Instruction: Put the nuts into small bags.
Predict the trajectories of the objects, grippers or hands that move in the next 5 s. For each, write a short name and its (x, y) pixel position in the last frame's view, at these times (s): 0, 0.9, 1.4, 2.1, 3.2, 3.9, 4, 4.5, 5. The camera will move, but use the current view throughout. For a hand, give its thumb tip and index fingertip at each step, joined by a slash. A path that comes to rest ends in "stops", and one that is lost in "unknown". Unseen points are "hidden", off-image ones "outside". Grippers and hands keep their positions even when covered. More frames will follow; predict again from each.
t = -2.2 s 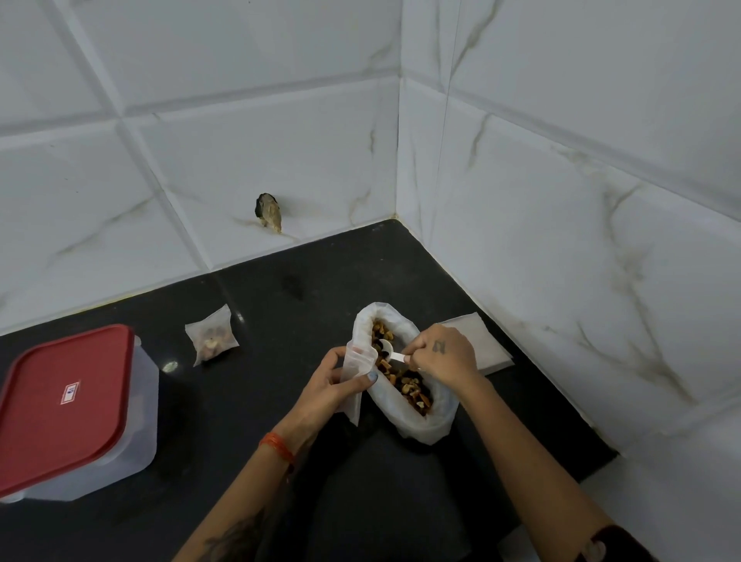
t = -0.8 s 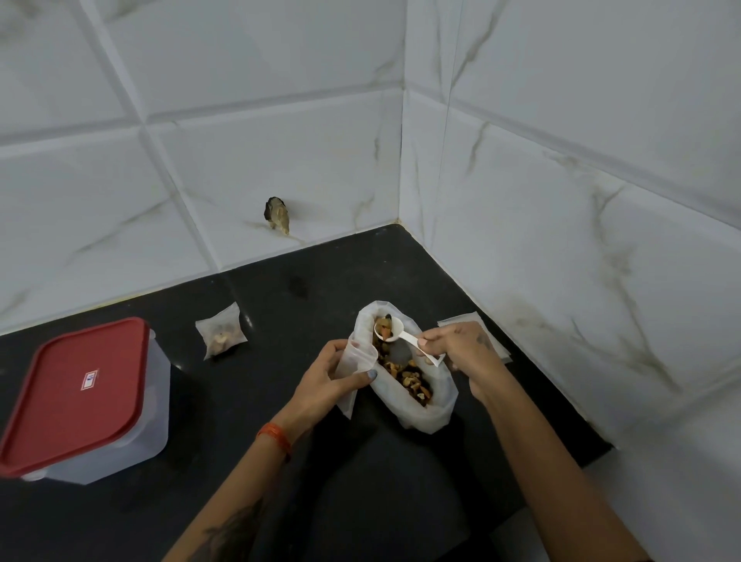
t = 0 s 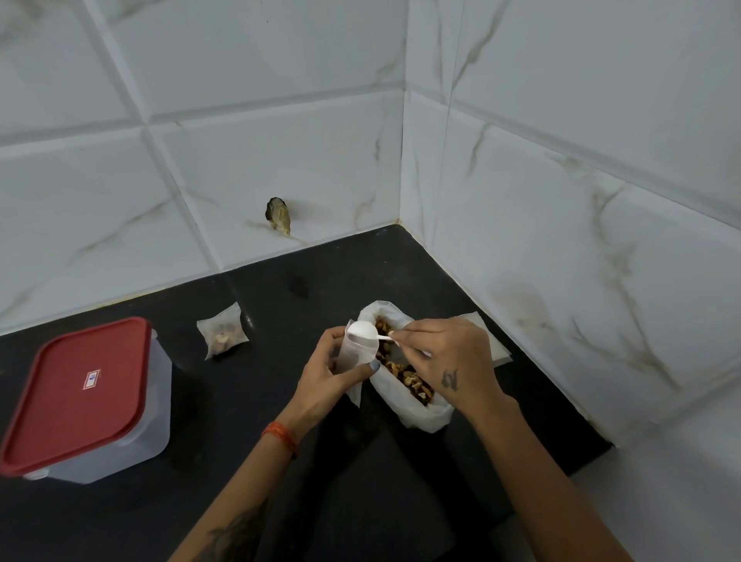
white plastic measuring spoon: (380, 337) (390, 343) (407, 346) (403, 355) (410, 328) (385, 337) (386, 340) (396, 327) (410, 364)
right hand: (397, 338)/(392, 332) (395, 348)/(391, 347) (410, 347)/(406, 344) (413, 352)/(408, 354) (428, 334)/(420, 330) (405, 338)/(396, 331) (407, 337)/(398, 329) (406, 342)/(402, 327) (414, 373)/(423, 360)

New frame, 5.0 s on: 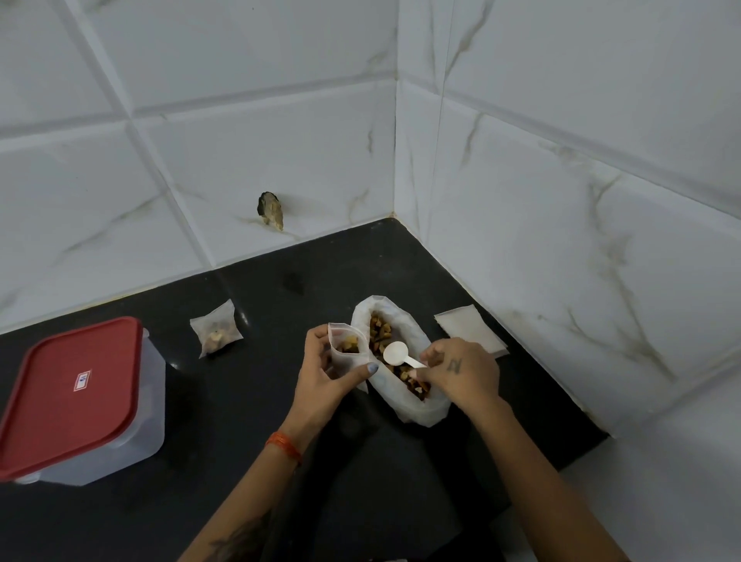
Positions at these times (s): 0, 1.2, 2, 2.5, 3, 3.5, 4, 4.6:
small clear zip bag: (348, 352) (348, 370) (346, 365) stops
left hand: (377, 369)/(348, 331) (326, 344)/(335, 341) (322, 340)/(332, 339) (323, 341)/(330, 342) (320, 341)/(327, 340) (316, 336)/(323, 336) (324, 339)/(326, 330) (324, 337)/(332, 331)
right hand: (410, 367)/(419, 355) (342, 341)/(339, 338) (340, 333)/(338, 333) (340, 335)/(336, 335) (345, 328)/(338, 339) (338, 340)/(334, 332) (336, 335)/(334, 333) (337, 334)/(334, 329)

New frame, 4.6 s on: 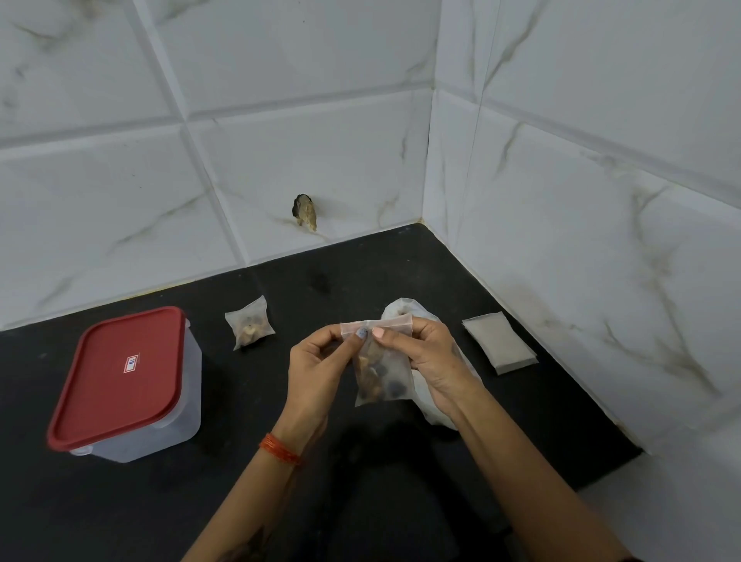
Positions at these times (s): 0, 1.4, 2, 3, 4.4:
small clear zip bag: (381, 362) (353, 361) (293, 376) (254, 337) (255, 346)
left hand: (361, 333)/(369, 328) (324, 330)/(341, 336) (282, 382)/(250, 356) (268, 340)/(252, 314) (512, 337)/(486, 318)
right hand: (375, 331)/(372, 326) (371, 327)/(353, 331) (301, 371)/(311, 348) (277, 339)/(278, 313) (511, 353)/(512, 325)

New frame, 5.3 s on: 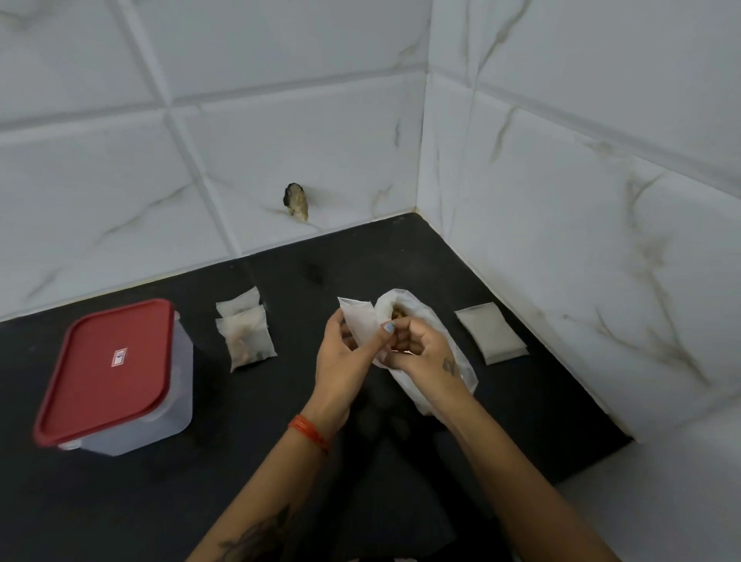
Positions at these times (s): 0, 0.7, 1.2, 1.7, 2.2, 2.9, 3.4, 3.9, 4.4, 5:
white plastic measuring spoon: hidden hidden hidden (425, 357) (440, 357) (430, 353) (436, 358) (429, 357) stops
small clear zip bag: (362, 323) (360, 351) (359, 360) (370, 368) (384, 377) (388, 378) stops
left hand: (393, 329)/(361, 306) (394, 376)/(364, 314) (381, 376)/(369, 332) (392, 373)/(373, 338) (407, 373)/(389, 348) (409, 372)/(392, 350) (409, 374)/(393, 352) (409, 375)/(393, 353) (415, 376)/(399, 352) (413, 377)/(400, 352)
right hand: (378, 350)/(379, 332) (373, 331)/(367, 333) (375, 341)/(364, 339) (432, 368)/(428, 360) (433, 365)/(442, 358) (430, 353)/(431, 359) (441, 360)/(441, 374) (435, 366)/(434, 378) (438, 361)/(430, 363) (440, 361)/(430, 361)

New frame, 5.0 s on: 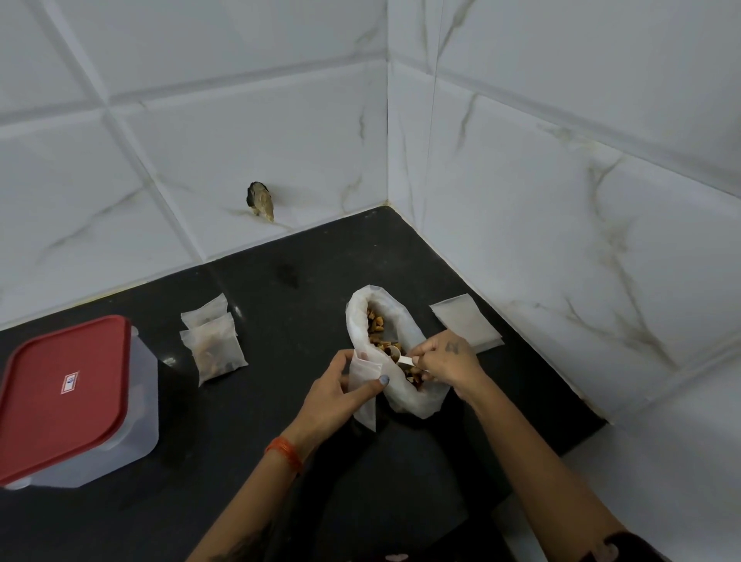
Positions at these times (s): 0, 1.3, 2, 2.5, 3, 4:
white plastic measuring spoon: (403, 359) (396, 326) (389, 328) (404, 325) (408, 341) (399, 349)
small clear zip bag: (365, 385) (353, 357) (359, 353) (359, 353) (370, 340) (346, 360)
left hand: (387, 378)/(373, 353) (380, 362)/(352, 322) (384, 359)/(360, 318) (383, 364)/(357, 322) (388, 351)/(364, 307) (368, 359)/(345, 330)
right hand: (416, 359)/(406, 359) (410, 329)/(400, 324) (395, 328)/(391, 319) (410, 336)/(409, 328) (410, 349)/(411, 341) (406, 349)/(402, 342)

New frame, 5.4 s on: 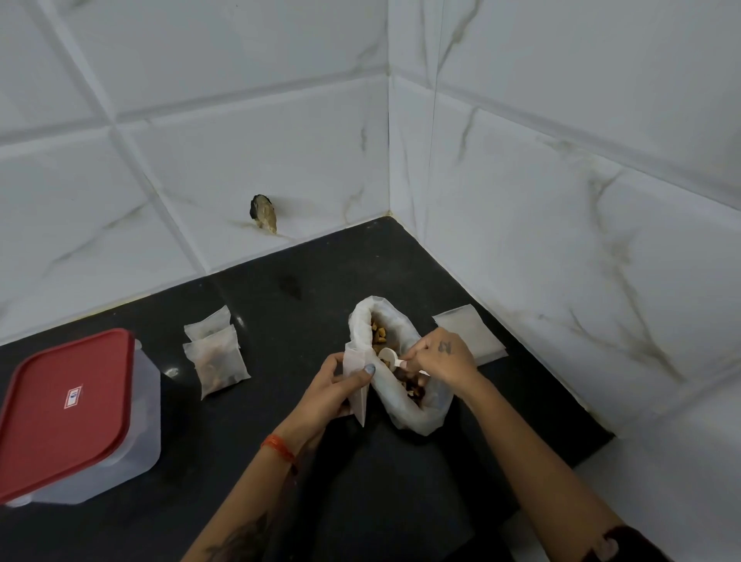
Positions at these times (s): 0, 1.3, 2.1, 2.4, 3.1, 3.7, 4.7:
white plastic measuring spoon: (399, 363) (403, 349) (370, 345) (372, 344) (410, 392) (409, 388) (411, 369)
left hand: (372, 369)/(366, 356) (366, 371)/(356, 354) (369, 372)/(344, 335) (372, 372)/(345, 335) (377, 382)/(345, 360) (377, 390)/(347, 363) (375, 392)/(348, 363)
right hand: (402, 362)/(402, 364) (413, 355)/(407, 352) (376, 340)/(369, 329) (380, 345)/(371, 332) (421, 385)/(414, 380) (415, 375)/(419, 366) (410, 369)/(413, 359)

